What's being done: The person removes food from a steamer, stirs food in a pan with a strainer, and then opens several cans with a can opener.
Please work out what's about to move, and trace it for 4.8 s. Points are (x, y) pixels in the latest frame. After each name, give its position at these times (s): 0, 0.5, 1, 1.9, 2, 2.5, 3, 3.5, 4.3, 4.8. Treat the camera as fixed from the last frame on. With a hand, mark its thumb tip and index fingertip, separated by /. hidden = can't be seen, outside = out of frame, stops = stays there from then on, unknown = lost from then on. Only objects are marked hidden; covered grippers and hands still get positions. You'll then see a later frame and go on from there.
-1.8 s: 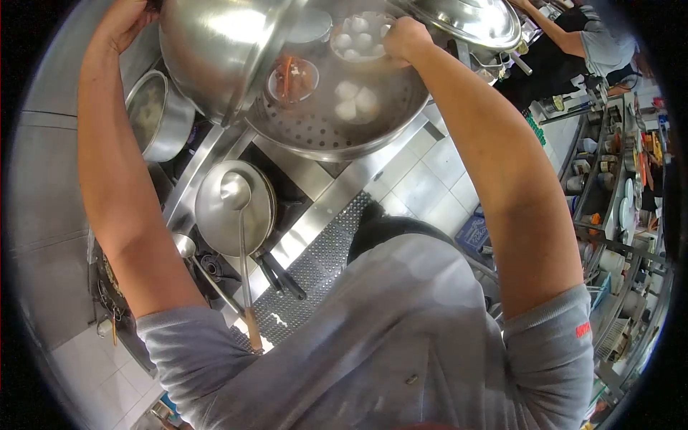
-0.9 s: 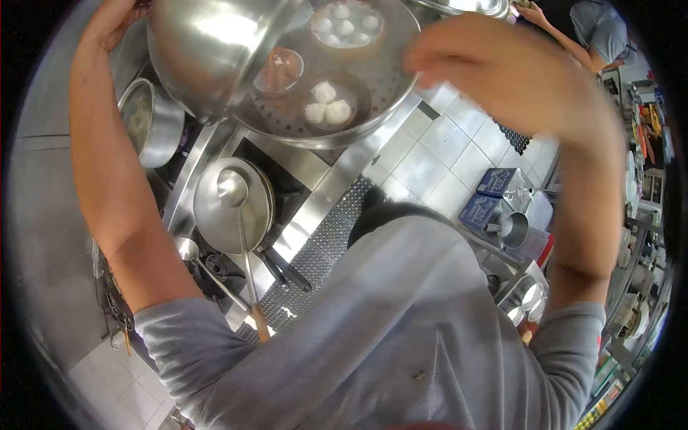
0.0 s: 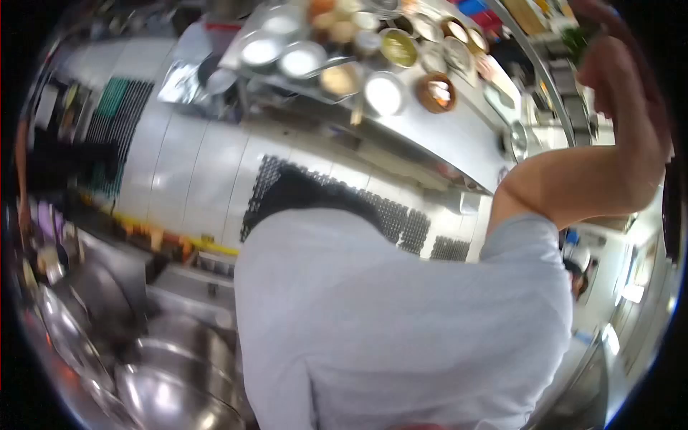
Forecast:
domed steel steamer lid: (172, 400) (172, 400) (168, 395) (183, 419) outside outside outside outside (181, 405) (181, 406)
brown bamboo basket of dumplings with carrot: (436, 94) (436, 94) (457, 93) (125, 245) (113, 273) (120, 384) (149, 396) (149, 398) hidden hidden
right hand: (619, 72)/(612, 32) (455, 103)/(453, 113) (471, 99)/(476, 102) (112, 244)/(111, 227) (97, 274)/(95, 258) (104, 393)/(94, 373) (137, 397)/(129, 385) (136, 398)/(136, 388) (228, 230)/(225, 214) (248, 232)/(235, 228)

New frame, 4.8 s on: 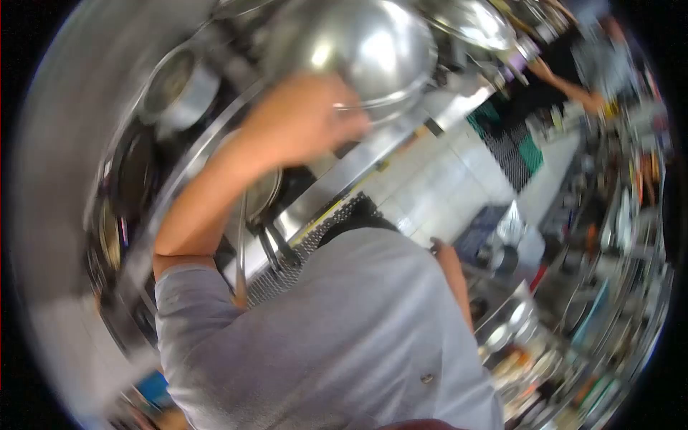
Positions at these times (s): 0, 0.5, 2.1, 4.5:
left hand: (355, 123)/(347, 107) (317, 318)/(318, 308) (372, 234)/(362, 236) unknown
right hand: (426, 251)/(432, 241) (386, 277)/(387, 271) (585, 284)/(586, 292) unknown

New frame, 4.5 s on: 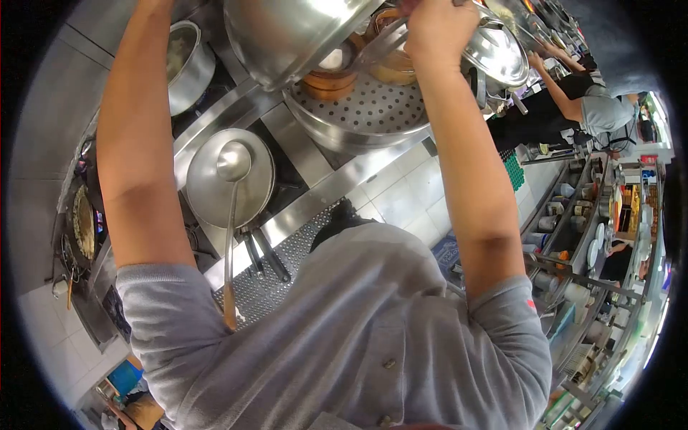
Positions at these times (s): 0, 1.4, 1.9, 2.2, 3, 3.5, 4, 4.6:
domed steel steamer lid: hidden (386, 53) (374, 60) stops
round mesh skimmer strainer: hidden hidden hidden (85, 224) (85, 224) (85, 224) (68, 223) (79, 240)

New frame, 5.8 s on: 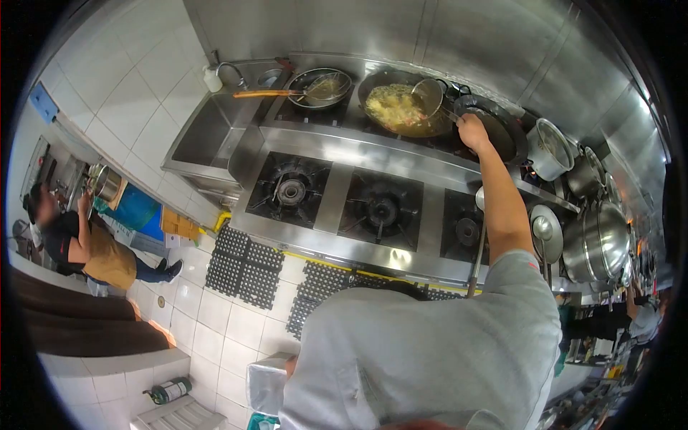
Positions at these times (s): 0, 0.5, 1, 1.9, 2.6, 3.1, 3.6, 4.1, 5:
round mesh skimmer strainer: (428, 98) (420, 85) (400, 99) hidden hidden hidden hidden hidden hidden
left hand: (303, 353)/(301, 352) (306, 352)/(305, 352) (302, 349)/(301, 349) (325, 374)/(329, 375) outside outside (226, 402)/(228, 415) (180, 328)/(185, 329) (165, 278)/(168, 281)
right hand: (460, 116)/(460, 120) (451, 122)/(447, 126) (385, 174)/(380, 192) (330, 300)/(332, 295) (271, 344)/(267, 327) (240, 321)/(240, 309) (229, 272)/(236, 265) (215, 253)/(221, 248) (181, 238)/(191, 237)

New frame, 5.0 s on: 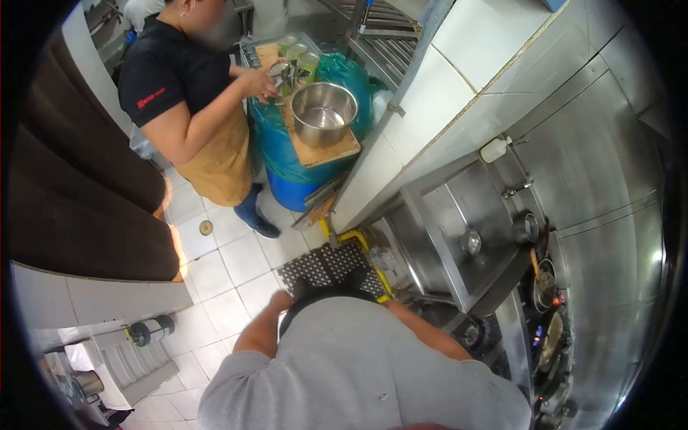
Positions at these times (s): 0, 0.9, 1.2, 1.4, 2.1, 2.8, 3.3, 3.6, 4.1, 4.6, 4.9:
left hand: (295, 299)/(291, 299) (296, 292)/(297, 296) (292, 289)/(290, 289) (293, 287)/(287, 288) (290, 297)/(284, 302) (288, 290)/(283, 296) (288, 289)/(282, 296) (288, 287)/(283, 296) (285, 297)/(279, 302) (286, 295)/(280, 301) (286, 291)/(281, 297)

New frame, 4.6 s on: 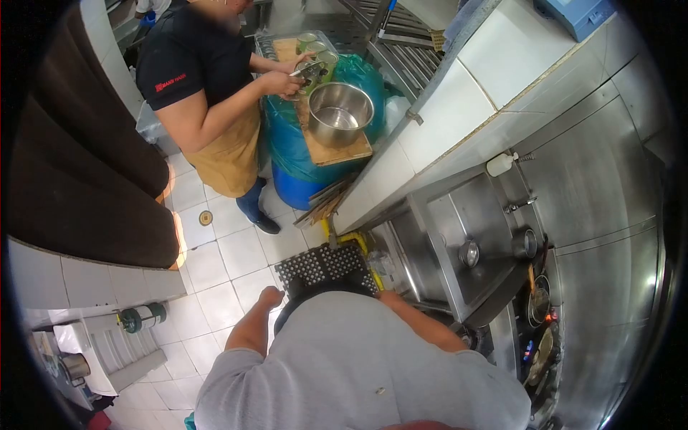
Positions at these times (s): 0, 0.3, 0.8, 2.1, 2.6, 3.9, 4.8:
small steel pot: (340, 113) (340, 113) (340, 113) (415, 60) (427, 60) stops
metal can opener: (307, 70) (307, 70) (307, 70) (307, 70) (307, 70) (375, 100) (377, 124)
left hand: (285, 292)/(278, 297) (286, 288)/(279, 294) (282, 292)/(277, 297) (415, 77)/(405, 64) (394, 79)/(395, 68) (369, 108)/(357, 106) (333, 84)/(344, 70)
right hand: (372, 301)/(376, 299) (372, 300)/(376, 298) (370, 300)/(375, 298) (393, 248)/(391, 252) (351, 227)/(352, 232) (338, 124)/(350, 115) (365, 140)/(361, 135)

